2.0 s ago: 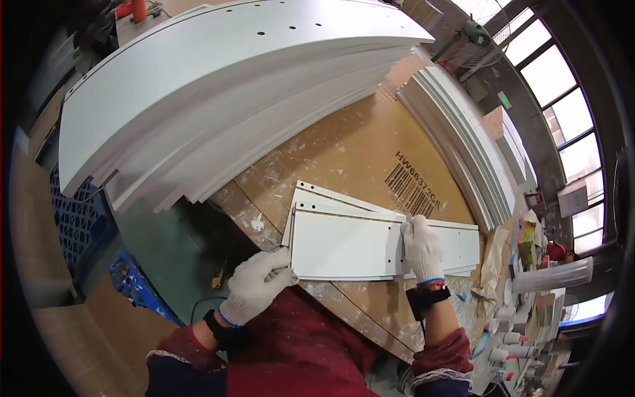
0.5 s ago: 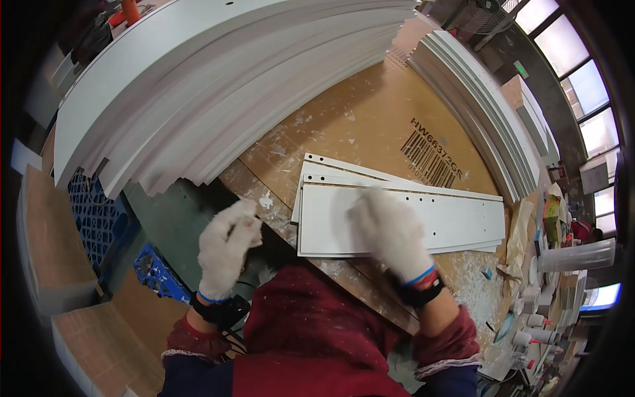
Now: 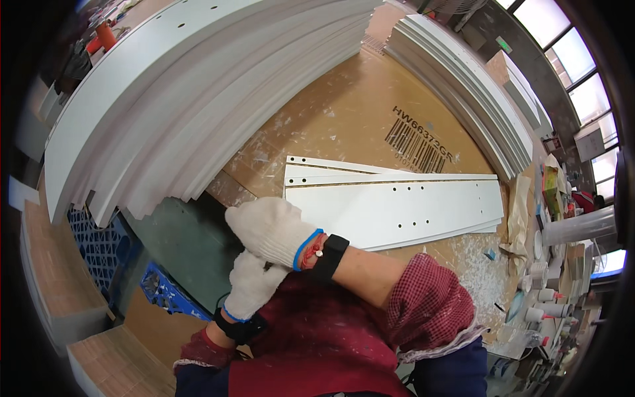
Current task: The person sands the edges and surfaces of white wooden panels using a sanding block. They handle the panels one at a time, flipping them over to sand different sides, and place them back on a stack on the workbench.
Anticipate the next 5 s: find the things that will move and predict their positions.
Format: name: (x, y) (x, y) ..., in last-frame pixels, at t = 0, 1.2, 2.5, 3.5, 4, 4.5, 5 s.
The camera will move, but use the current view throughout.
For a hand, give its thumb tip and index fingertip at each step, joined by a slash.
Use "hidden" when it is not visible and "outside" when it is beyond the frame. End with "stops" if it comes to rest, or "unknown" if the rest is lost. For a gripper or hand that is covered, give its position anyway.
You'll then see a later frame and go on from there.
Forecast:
small blue sanding block: (490, 255) (490, 255) (503, 215) (504, 212) stops
left hand: (288, 263)/(282, 246) (299, 267)/(308, 217) (325, 282)/(314, 203) (319, 280)/(326, 200) (308, 279)/(321, 202) (318, 278)/(320, 202) (316, 280)/(319, 202)
right hand: (253, 226)/(255, 219) (508, 222)/(508, 227) (508, 218)/(507, 216) (503, 210)/(503, 211) (503, 210)/(503, 211) (505, 213)/(505, 215) (503, 208)/(503, 210)

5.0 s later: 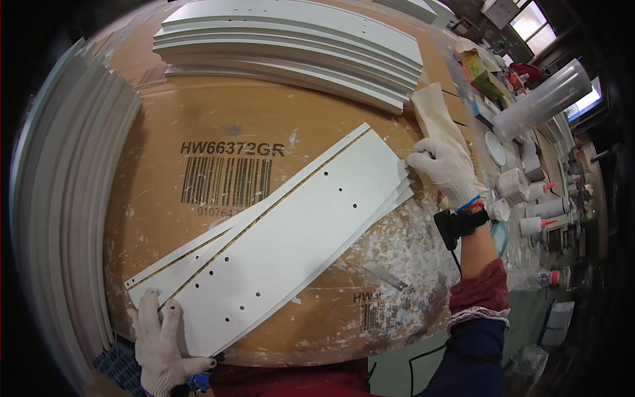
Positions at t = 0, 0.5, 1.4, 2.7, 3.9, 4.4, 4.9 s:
white grooved wooden panel: (285, 242) (285, 242) (254, 269) (238, 324) (277, 286) (286, 277) (270, 317)
small blue sanding block: (417, 157) (422, 198) stops
flat metal scraper blade: (386, 278) (386, 278) (386, 278) (386, 278) (375, 268) (376, 268) (389, 258)
left hand: (213, 366)/(167, 307) (218, 366)/(171, 305) (152, 329)/(131, 307) (132, 371)/(115, 343) (197, 380)/(197, 365) (198, 379)/(199, 362) (165, 371)/(203, 347)
right hand: (414, 156)/(418, 155) (428, 193)/(438, 172) (365, 227)/(376, 226) (310, 334)/(293, 314) (367, 297)/(374, 282) (385, 282)/(390, 277) (394, 273)/(401, 273)

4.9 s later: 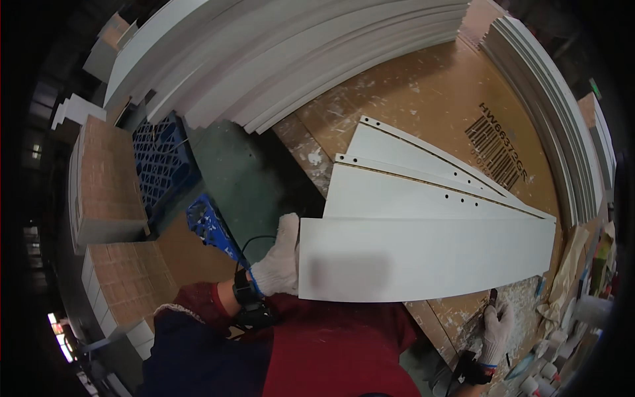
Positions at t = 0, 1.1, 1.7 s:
white grooved wooden panel: (437, 258) (439, 263) (477, 279)
left hand: (284, 210)/(338, 227) (341, 264)/(351, 256) (315, 268)/(343, 304)
right hand: (490, 310)/(494, 314) (476, 292)/(478, 274) (494, 286)/(512, 264)

